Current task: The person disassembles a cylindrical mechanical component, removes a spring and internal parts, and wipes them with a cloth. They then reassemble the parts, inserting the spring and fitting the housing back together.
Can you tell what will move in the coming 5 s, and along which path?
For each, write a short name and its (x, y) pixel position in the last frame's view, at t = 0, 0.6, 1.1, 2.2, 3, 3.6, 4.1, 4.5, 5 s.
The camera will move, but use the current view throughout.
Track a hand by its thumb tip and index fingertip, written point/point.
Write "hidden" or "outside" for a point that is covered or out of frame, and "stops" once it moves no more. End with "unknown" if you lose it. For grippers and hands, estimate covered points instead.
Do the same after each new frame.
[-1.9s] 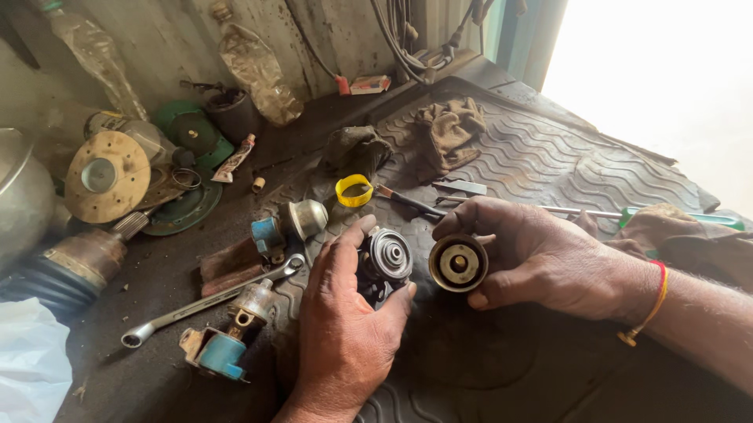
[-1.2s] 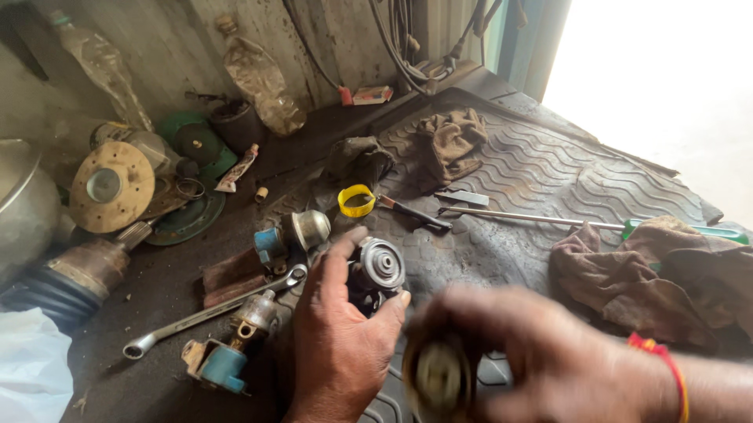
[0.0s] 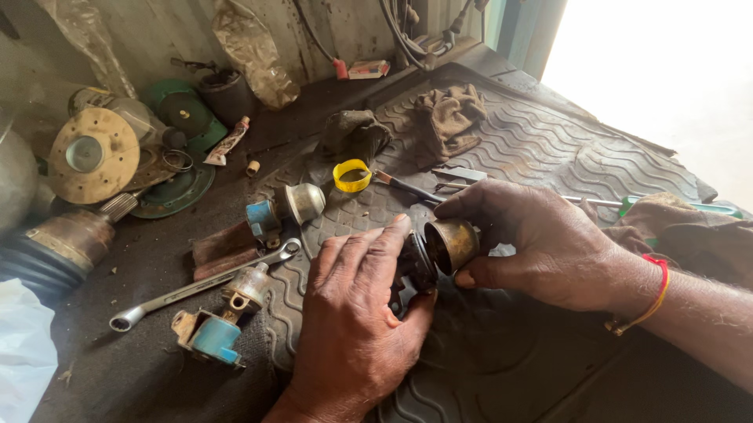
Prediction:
valve body with blue coil: (412, 270) (415, 271) (416, 269) (411, 272) (401, 257) stops
brass dome-shaped housing cap: (453, 243) (448, 245) (447, 248) (445, 252) (451, 222) (444, 228) (439, 233) (435, 236) (434, 240)
left hand: (425, 297)/(400, 216) (429, 297)/(403, 216) (431, 300)/(405, 215) (433, 302)/(404, 217) (423, 286)/(383, 207) (424, 286)/(385, 208) stops
right hand: (465, 282)/(435, 215) (456, 281)/(440, 212) (459, 285)/(438, 219) (455, 287)/(437, 222) (492, 216)/(444, 197) (466, 239)/(438, 196) (456, 252)/(433, 202) (457, 252)/(431, 204) (467, 230)/(451, 215)

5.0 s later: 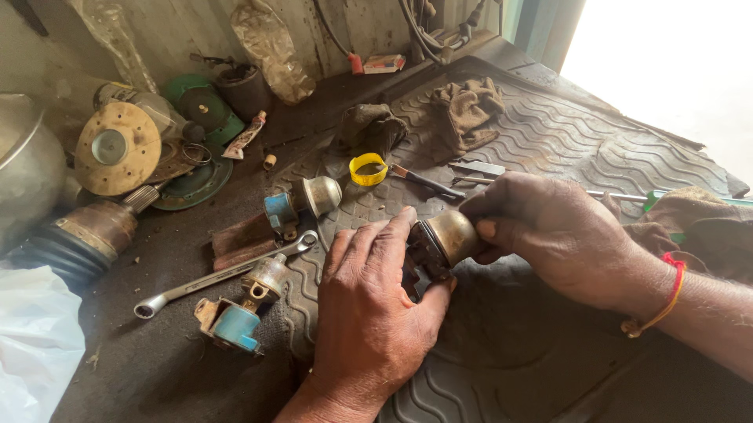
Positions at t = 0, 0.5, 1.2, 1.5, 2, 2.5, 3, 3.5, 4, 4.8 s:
valve body with blue coil: (421, 256) (418, 260) (417, 266) (416, 266) (418, 264) (423, 276) (424, 282) (421, 281) (422, 282) (413, 280)
brass dome-shaped housing cap: (451, 237) (451, 240) (453, 244) (454, 244) (456, 244) (448, 257) (446, 263) (445, 262) (446, 261) (434, 260)
left hand: (445, 283)/(405, 207) (446, 286)/(408, 210) (451, 289)/(413, 215) (451, 291)/(411, 215) (451, 295)/(414, 216) (458, 293)/(426, 228) (452, 299)/(424, 232) (450, 299)/(422, 233) (451, 300)/(423, 231) (467, 296)/(423, 239)
right hand: (485, 227)/(467, 212) (474, 265)/(463, 219) (469, 278)/(458, 219) (473, 276)/(461, 220) (477, 274)/(455, 215) (471, 289)/(443, 229) (468, 290)/(435, 234) (467, 286)/(439, 236) (465, 288)/(439, 232) (470, 253)/(460, 229)

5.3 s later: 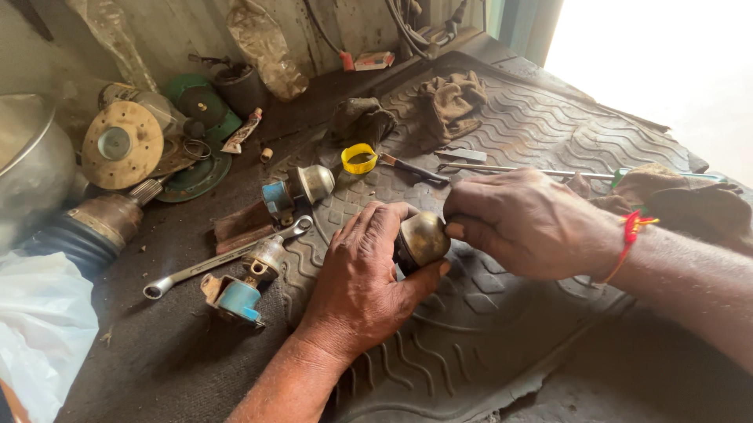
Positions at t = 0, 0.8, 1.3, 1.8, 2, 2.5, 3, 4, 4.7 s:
valve body with blue coil: (402, 253) (397, 251) (398, 249) (397, 245) (398, 245) (400, 243) (399, 245) (387, 243) (380, 255)
left hand: (444, 265)/(415, 214) (442, 261)/(408, 213) (442, 263)/(409, 213) (444, 259)/(407, 212) (444, 256)/(406, 209) (444, 258)/(410, 208) (446, 257)/(413, 208) (398, 264)/(378, 206) (379, 234)/(381, 234)
right hand: (453, 230)/(463, 221) (443, 207)/(451, 218) (438, 216)/(455, 219) (445, 216)/(460, 212) (435, 213)/(448, 220) (441, 214)/(448, 209) (449, 215)/(455, 203) (440, 213)/(445, 217) outside/(348, 400)

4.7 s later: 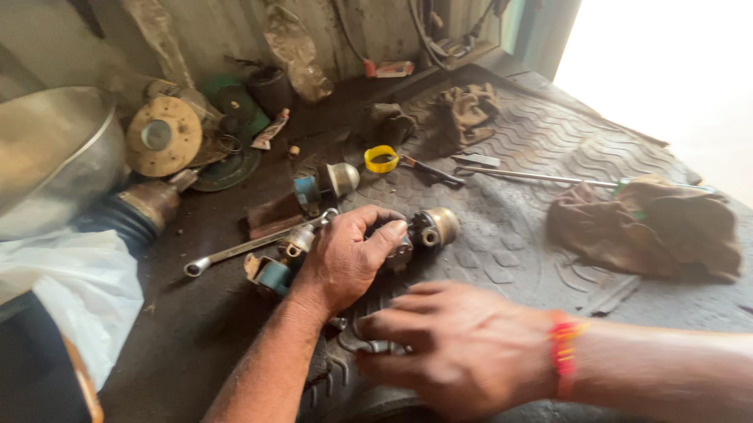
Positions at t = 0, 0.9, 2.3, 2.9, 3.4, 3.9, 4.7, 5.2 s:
valve body with blue coil: (400, 244) (401, 246) (399, 221) (404, 226) (402, 225) (403, 228) (400, 228) (397, 226)
brass dome-shaped housing cap: (439, 226) (436, 230) (419, 201) stops
small metal threaded fitting: hidden hidden (447, 211) (432, 218) (427, 217) (426, 216) (433, 217) (425, 219)
left hand: (401, 225)/(401, 226) (395, 222)/(400, 229) (425, 233)/(391, 213) (426, 236)/(392, 216) (425, 238)/(394, 217) (426, 239)/(396, 216) (422, 237)/(392, 213) (419, 235)/(389, 212)
right hand: (415, 388)/(373, 362) (364, 346)/(363, 325) (456, 222)/(459, 207) (439, 223)/(442, 211) (440, 222)/(439, 213) (436, 217)/(436, 206) (435, 228)/(438, 194) (433, 225)/(450, 214)

